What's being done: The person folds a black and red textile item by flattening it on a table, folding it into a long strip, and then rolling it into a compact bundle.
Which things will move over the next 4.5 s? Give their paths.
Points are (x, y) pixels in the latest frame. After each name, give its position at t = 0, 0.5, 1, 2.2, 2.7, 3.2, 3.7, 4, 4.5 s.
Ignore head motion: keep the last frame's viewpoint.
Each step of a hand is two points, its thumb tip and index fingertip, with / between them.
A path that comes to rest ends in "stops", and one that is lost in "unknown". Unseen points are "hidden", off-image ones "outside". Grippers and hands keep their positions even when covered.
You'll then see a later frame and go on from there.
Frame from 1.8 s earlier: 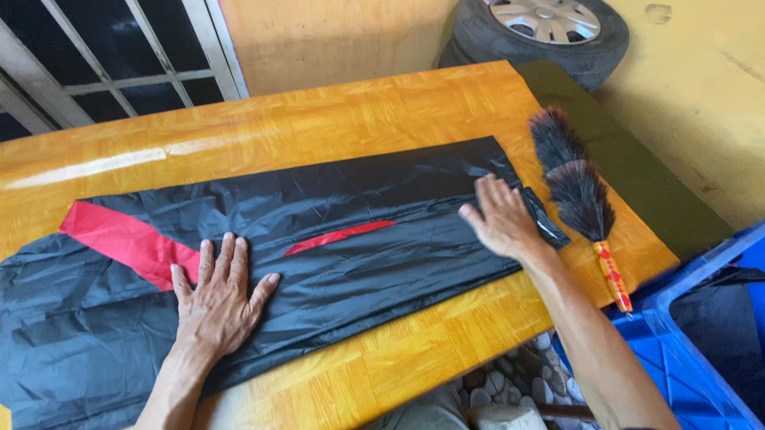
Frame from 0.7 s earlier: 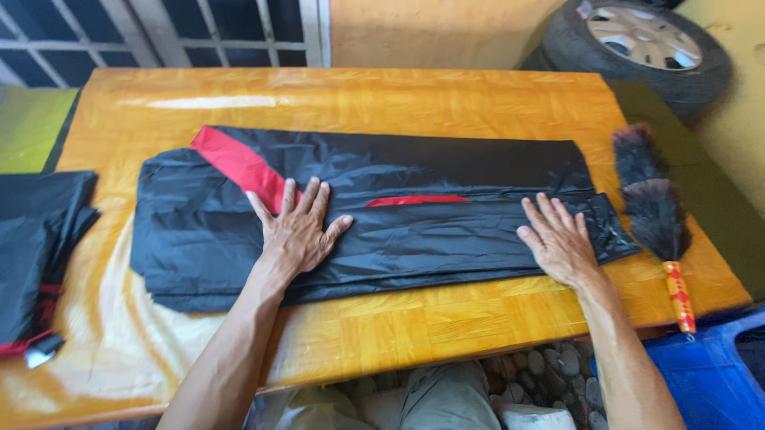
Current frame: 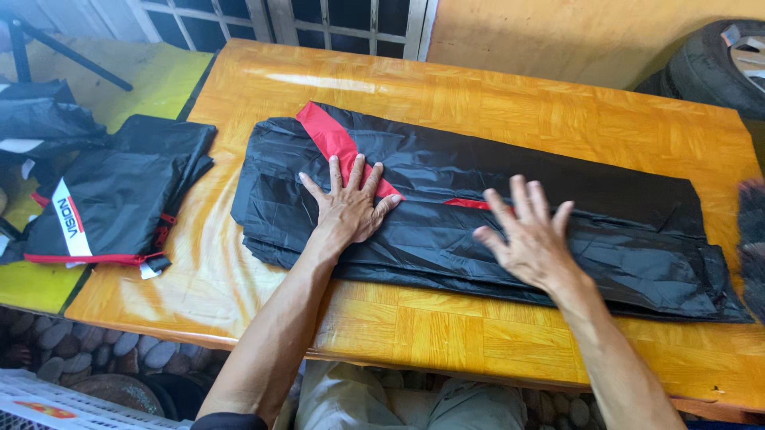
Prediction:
black and red rain garment: (469, 217) (468, 212) (470, 212) (467, 213) (470, 211) (458, 212) (454, 238) (463, 240) (472, 233)
left hand: (400, 195)/(380, 166) (383, 209)/(359, 176) (394, 272)/(395, 222) (389, 147)/(394, 142) (402, 147)/(395, 131) (424, 145)/(412, 130) (430, 153)/(422, 153) (429, 163)/(431, 149) (459, 167)/(444, 162)
right hand: (480, 232)/(489, 195) (465, 238)/(476, 200) (474, 233)/(483, 195) (461, 251)/(481, 251) (539, 213)/(585, 184) (531, 198)/(558, 184) (499, 212)/(527, 174) (466, 232)/(481, 190) (468, 217)/(483, 185)

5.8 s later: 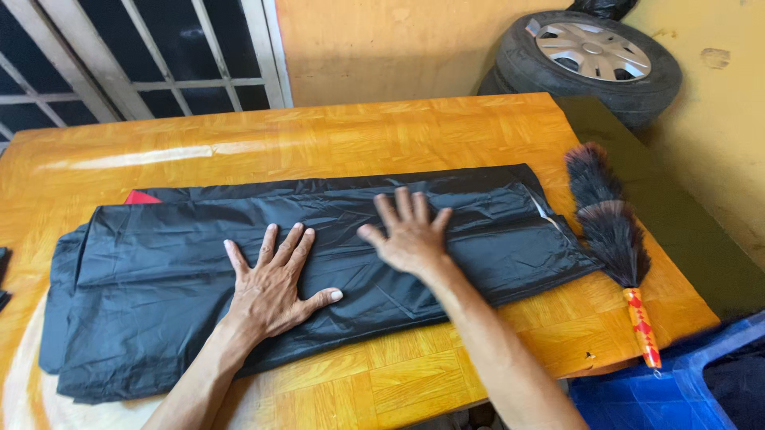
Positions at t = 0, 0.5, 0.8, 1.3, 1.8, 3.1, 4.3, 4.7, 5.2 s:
black and red rain garment: (320, 269) (348, 257) (353, 258) (343, 257) (336, 257) (318, 267) (314, 271) (338, 263) (350, 263)
left hand: (343, 292)/(313, 232) (287, 264)/(255, 220) (273, 262)/(244, 213) (273, 265)/(234, 208) (275, 269)/(239, 207) (349, 320)/(345, 262) (358, 343)/(347, 266) (352, 341)/(341, 262) (323, 329)/(293, 263)
right hand: (365, 229)/(380, 200) (386, 217)/(404, 193) (386, 216)/(405, 194) (385, 217)/(404, 193) (345, 241)/(355, 195) (454, 202)/(478, 180) (494, 251)/(520, 228) (311, 233)/(314, 208) (321, 224)/(333, 204)

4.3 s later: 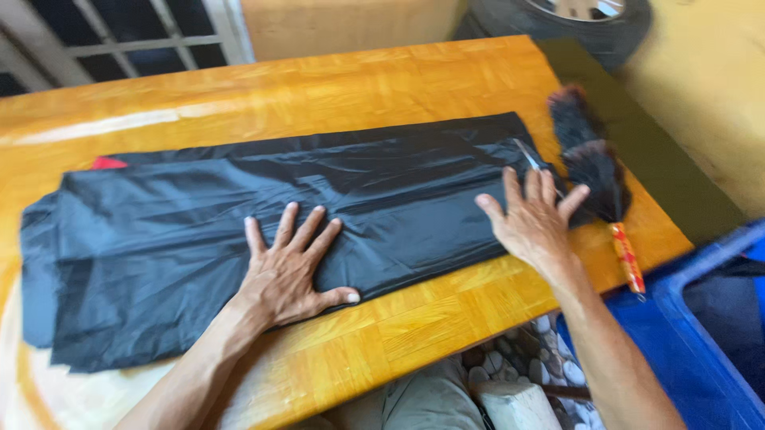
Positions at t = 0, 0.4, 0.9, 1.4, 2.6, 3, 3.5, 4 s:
black and red rain garment: (305, 233) (329, 222) (341, 221) (337, 217) (341, 221) (342, 217) (349, 219) (349, 220)
left hand: (359, 299)/(338, 224) (354, 296)/(333, 221) (323, 288)/(283, 226) (90, 307)/(33, 291) (67, 341)/(65, 328) (94, 336)/(61, 334) (90, 340)/(66, 341) (58, 350)/(37, 350)
right hand: (485, 196)/(508, 173) (297, 195)/(296, 169) (306, 184)/(316, 163) (296, 186)/(315, 162) (298, 185)/(318, 160) (300, 182)/(322, 157) (285, 191)/(310, 153) (273, 233)/(291, 182)

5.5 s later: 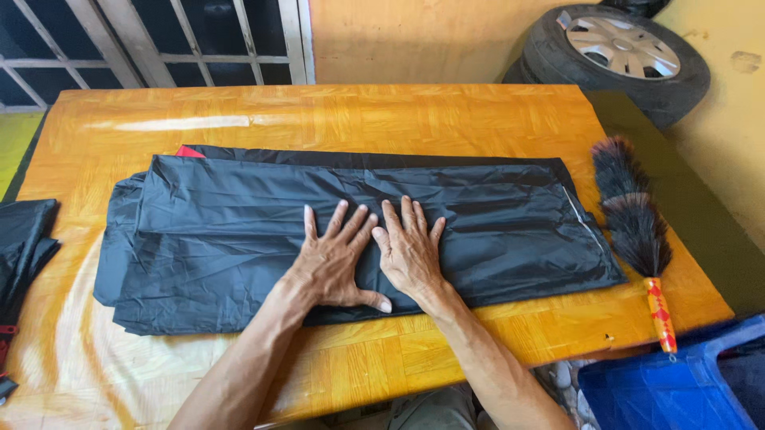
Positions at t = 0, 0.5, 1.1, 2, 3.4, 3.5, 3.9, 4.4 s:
black and red rain garment: (356, 234) (371, 239) (364, 238) (373, 236) (368, 238) (368, 239) (376, 239) (388, 235)
left hand: (392, 308)/(375, 221) (391, 306)/(376, 225) (390, 303)/(376, 222) (386, 305)/(382, 225) (387, 305)/(380, 226) (387, 306)/(381, 226) (388, 304)/(382, 224) (338, 227)/(309, 195)
right hand: (379, 230)/(386, 204) (360, 195)/(363, 178) (408, 183)/(421, 166) (365, 252)/(378, 214) (513, 283)/(544, 258) (498, 266)/(532, 249) (359, 201)/(366, 182) (357, 206)/(364, 184)

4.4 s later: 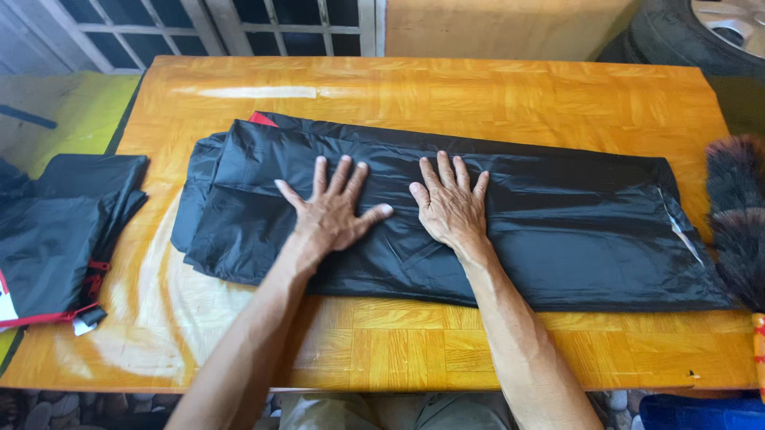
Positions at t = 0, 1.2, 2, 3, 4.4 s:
black and red rain garment: (442, 219) (461, 220) (440, 224) stops
left hand: (392, 205)/(365, 168) (212, 201)/(181, 196) (177, 249)/(185, 253) (205, 272)/(201, 267) (210, 256)/(204, 265)

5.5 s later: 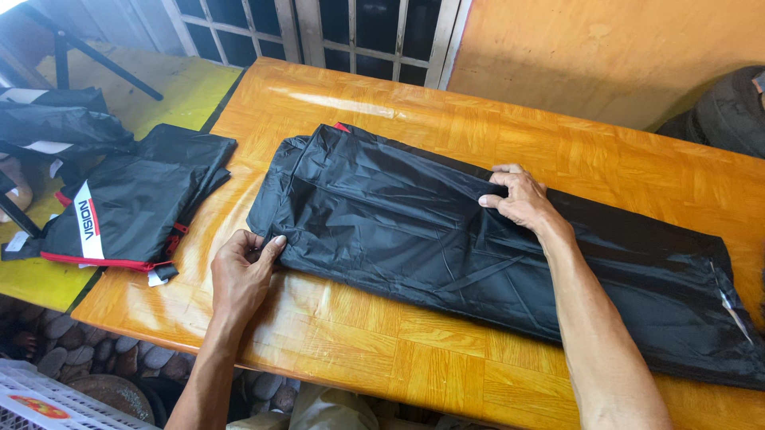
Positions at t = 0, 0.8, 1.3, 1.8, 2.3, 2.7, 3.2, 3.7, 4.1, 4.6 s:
black and red rain garment: (496, 251) (493, 259) (493, 260) (487, 258) (479, 260) (473, 254) (451, 254) (468, 251) (476, 253) (487, 262)
left hand: (280, 238)/(269, 248) (322, 234)/(299, 207) (472, 323)/(468, 247) (459, 234)/(435, 201) (445, 191)/(420, 160) (428, 181)/(399, 145) (432, 181)/(403, 145) (427, 182)/(398, 146) (427, 181)/(397, 144) (395, 163)/(360, 140)
right hand: (483, 201)/(485, 192) (480, 209)/(484, 199) (463, 194)/(486, 170) (453, 190)/(454, 169) (451, 189)/(458, 168) (469, 197)/(488, 175) (622, 235)/(659, 223) (629, 227)/(665, 215) (474, 235)/(483, 204) (476, 236)/(484, 206)

